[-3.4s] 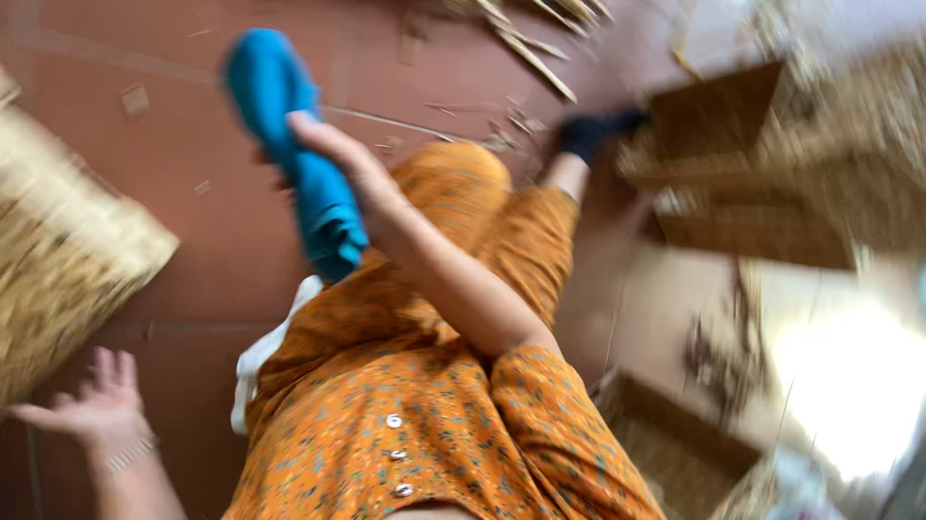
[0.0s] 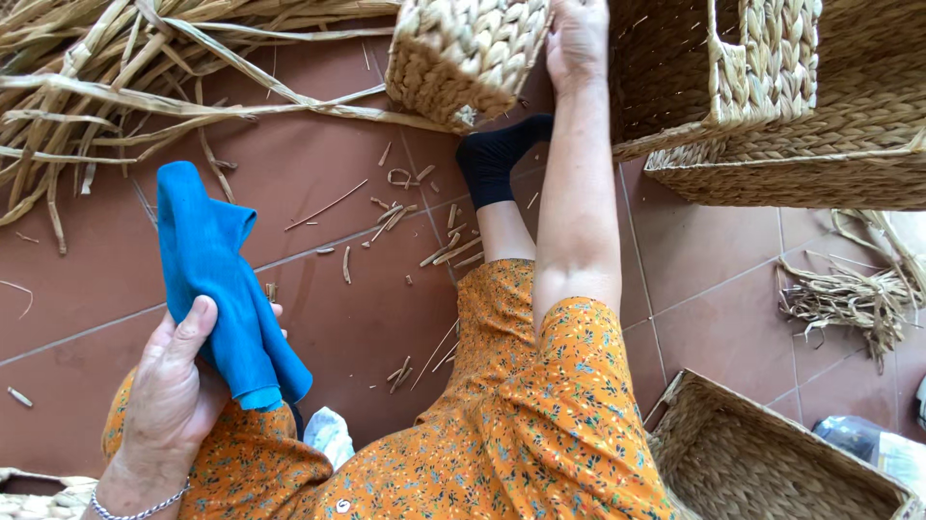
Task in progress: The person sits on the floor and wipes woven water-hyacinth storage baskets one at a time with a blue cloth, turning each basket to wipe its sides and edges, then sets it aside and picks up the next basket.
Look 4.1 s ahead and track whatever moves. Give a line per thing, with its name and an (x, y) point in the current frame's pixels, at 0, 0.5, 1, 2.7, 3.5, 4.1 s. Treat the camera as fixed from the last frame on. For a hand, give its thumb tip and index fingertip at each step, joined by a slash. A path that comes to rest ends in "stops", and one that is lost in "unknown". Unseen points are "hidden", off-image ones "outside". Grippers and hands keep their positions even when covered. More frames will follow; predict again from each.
blue cloth: (224, 289) (210, 280) (207, 265) outside (89, 399) (323, 254)
large woven basket with handles: (825, 144) (825, 144) (812, 177) hidden (209, 330) (136, 398)
left hand: (201, 300)/(233, 277) (188, 295)/(218, 274) (190, 270)/(205, 249) outside (49, 429)/(104, 364) (286, 331)/(264, 270)
right hand: outside (692, 75)/(706, 72) (864, 148)/(902, 154) unknown

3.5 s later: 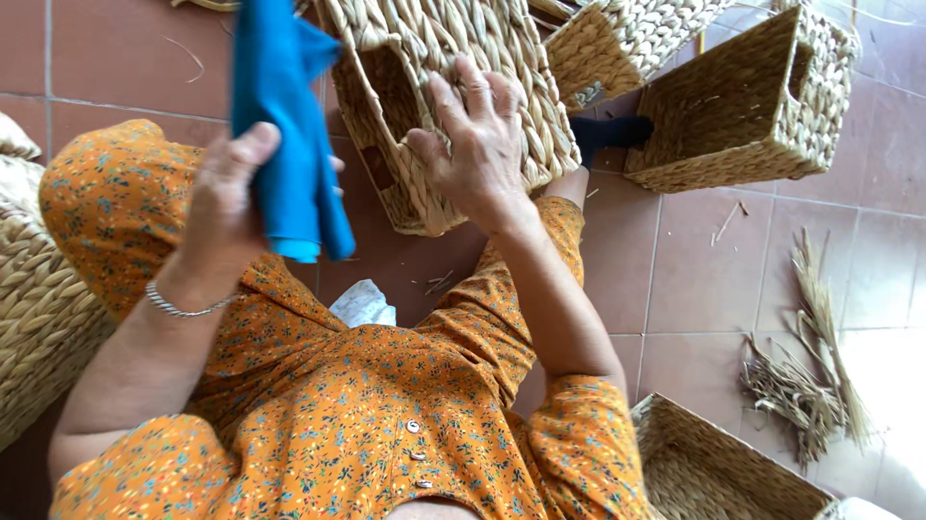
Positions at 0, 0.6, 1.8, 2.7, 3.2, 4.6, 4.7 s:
blue cloth: (287, 130) (497, 116) (519, 39) (428, 156) (512, 7) (486, 16) (387, 136)
large woven basket with handles: (441, 101) (428, 80) (442, 138) (478, 116) (440, 133) (431, 101) (449, 76)
left hand: (265, 126)/(300, 117) (456, 149)/(456, 105) (370, 111)/(390, 113) (380, 103)/(404, 110) (368, 99)/(389, 114) (351, 46)/(372, 63) (350, 37)/(359, 51)
right hand: (421, 134)/(439, 77) (501, 156)/(528, 83) (514, 71)/(504, 27) (435, 218)/(415, 183) (501, 65)/(503, 37) (479, 76)/(471, 54) (421, 173)/(400, 152)

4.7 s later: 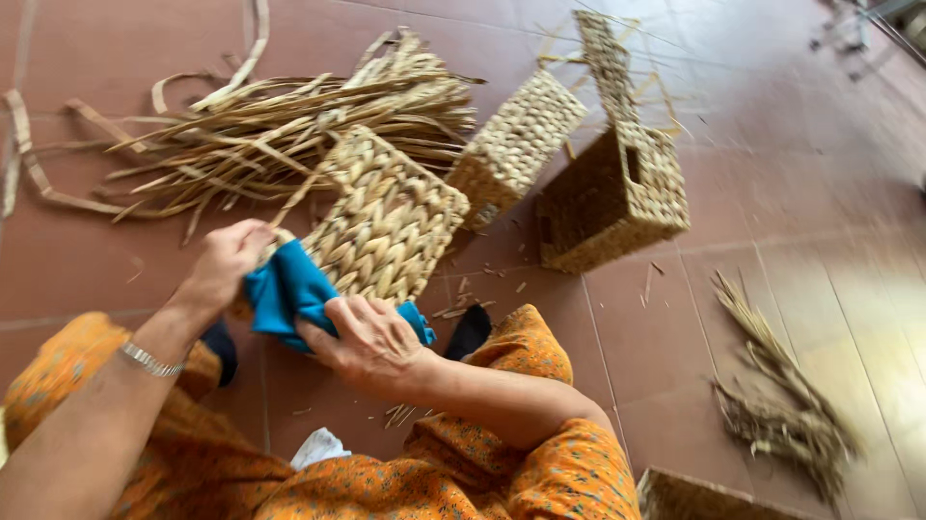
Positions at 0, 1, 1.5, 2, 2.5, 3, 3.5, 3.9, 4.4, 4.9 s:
blue cloth: (307, 296) (433, 155) (339, 226) (300, 296) (322, 230) (437, 169) (355, 218) (392, 209) (350, 236) (354, 219)
large woven basket with handles: (362, 231) (362, 265) (350, 255) (371, 232) (357, 251) (363, 266) (360, 279) (357, 281) (361, 269) (357, 277)
left hand: (270, 225)/(281, 231) (275, 254)/(285, 270) (255, 242)/(272, 264) (254, 225)/(280, 254) (240, 218)/(289, 259) (263, 237)/(291, 272) (258, 231)/(279, 268) (269, 228)/(294, 263) (271, 226)/(297, 253) (273, 229)/(306, 245)
right hand: (342, 318)/(320, 306) (426, 185)/(427, 168) (376, 232)/(368, 230) (327, 325)/(320, 311) (354, 264)/(345, 255) (412, 174)/(423, 162) (377, 238)/(381, 229) (403, 209)/(396, 199) (372, 285)/(371, 269) (384, 225)/(393, 221)

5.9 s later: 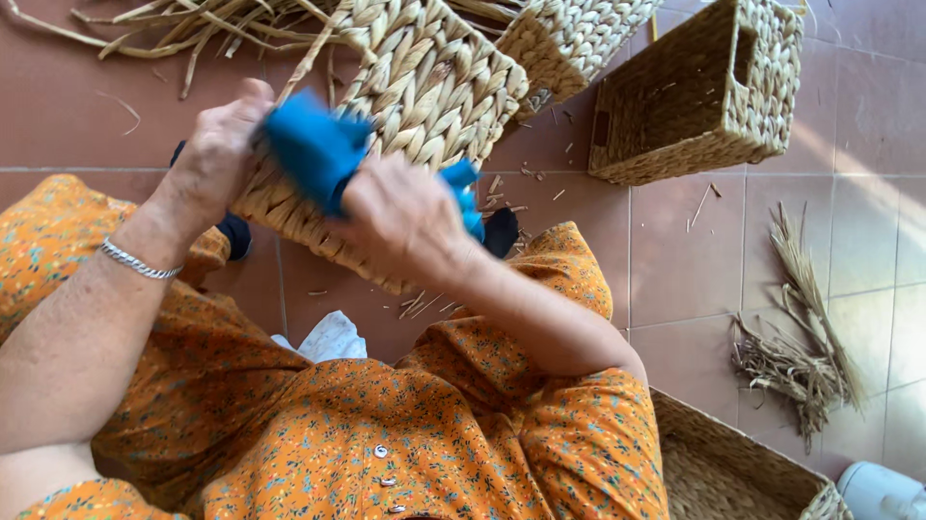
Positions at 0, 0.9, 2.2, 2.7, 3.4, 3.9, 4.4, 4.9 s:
blue cloth: (333, 159) (359, 108) (346, 135) (292, 239) (378, 123) (380, 100) (330, 227) (391, 89)
large woven basket with handles: (383, 137) (368, 155) (360, 146) (374, 137) (392, 160) (391, 143) (387, 120) (387, 141)
left hand: (252, 86)/(296, 128) (249, 110)/(279, 150) (219, 112)/(261, 161) (200, 98)/(269, 157) (248, 100)/(298, 135) (281, 82)/(340, 130) (278, 52)/(342, 108) (291, 66)/(335, 132)
right hand: (334, 217)/(360, 188) (391, 144)/(398, 122) (385, 166)/(387, 146) (328, 254)/(327, 239) (371, 187)/(402, 148) (372, 157)/(386, 90) (353, 244)/(350, 216) (390, 123)/(399, 67)

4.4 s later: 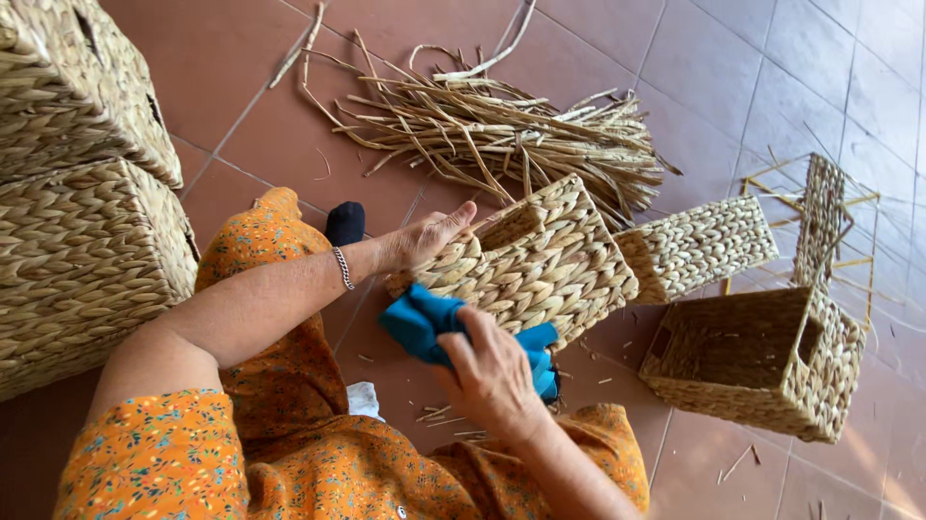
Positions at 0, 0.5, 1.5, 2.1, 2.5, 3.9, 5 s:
blue cloth: (441, 329) (534, 259) (576, 240) (544, 246) (469, 302) (437, 348) (587, 334)
large woven basket with handles: (514, 274) (506, 288) (506, 293) (505, 283) (511, 270) (521, 285) (470, 336)
left hand: (473, 204)/(483, 250) (475, 214)/(470, 263) (479, 224)/(484, 257) (486, 224)/(483, 246) (485, 215)/(479, 241) (466, 236)/(452, 262) (472, 242)/(442, 262)
right hand: (449, 351)/(461, 330) (520, 280)/(547, 249) (561, 253)/(586, 253) (540, 263)/(563, 259) (472, 316)/(494, 301) (450, 369)/(470, 347) (608, 327)/(589, 316)

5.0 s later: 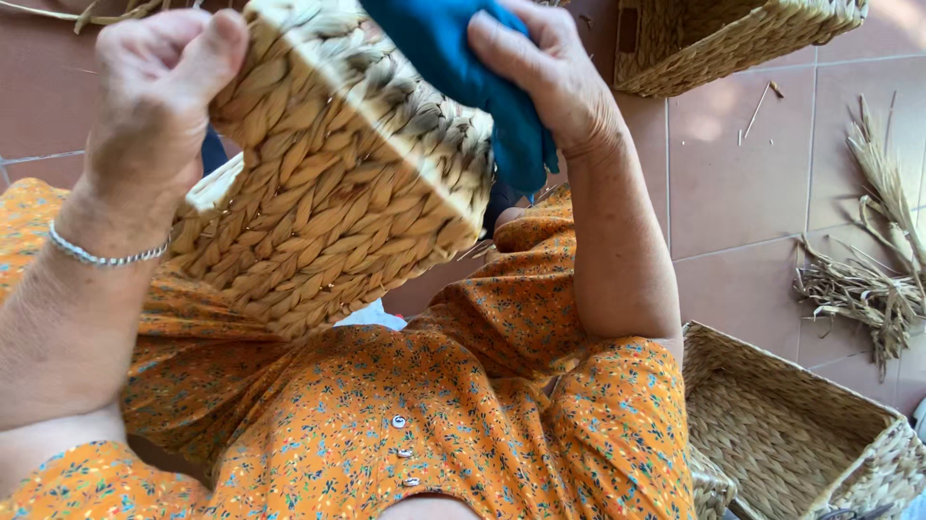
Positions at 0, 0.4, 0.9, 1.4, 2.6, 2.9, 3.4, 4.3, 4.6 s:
blue cloth: (463, 65) (325, 121) (469, 9) (328, 242) (356, 106) (357, 121) (337, 149) (318, 181) outside
large woven basket with handles: (340, 166) (391, 110) (382, 133) (402, 124) (406, 103) (404, 104) (385, 96) (382, 88) (380, 113)
left hand: (225, 40)/(224, 100) (213, 165)/(240, 170) (268, 153)/(270, 174) (291, 152)/(294, 182) (291, 126)/(298, 158) (289, 131)/(299, 159) (264, 132)/(287, 167) (247, 131)/(275, 163) (281, 131)/(283, 158)
right hand: (476, 33)/(456, 36) (335, 156)/(350, 117) (445, 15)/outside (354, 242)/(329, 214) (370, 132)/(360, 91) (396, 144)/(368, 105) (371, 170)/(345, 134) (349, 179)/(314, 155) outside

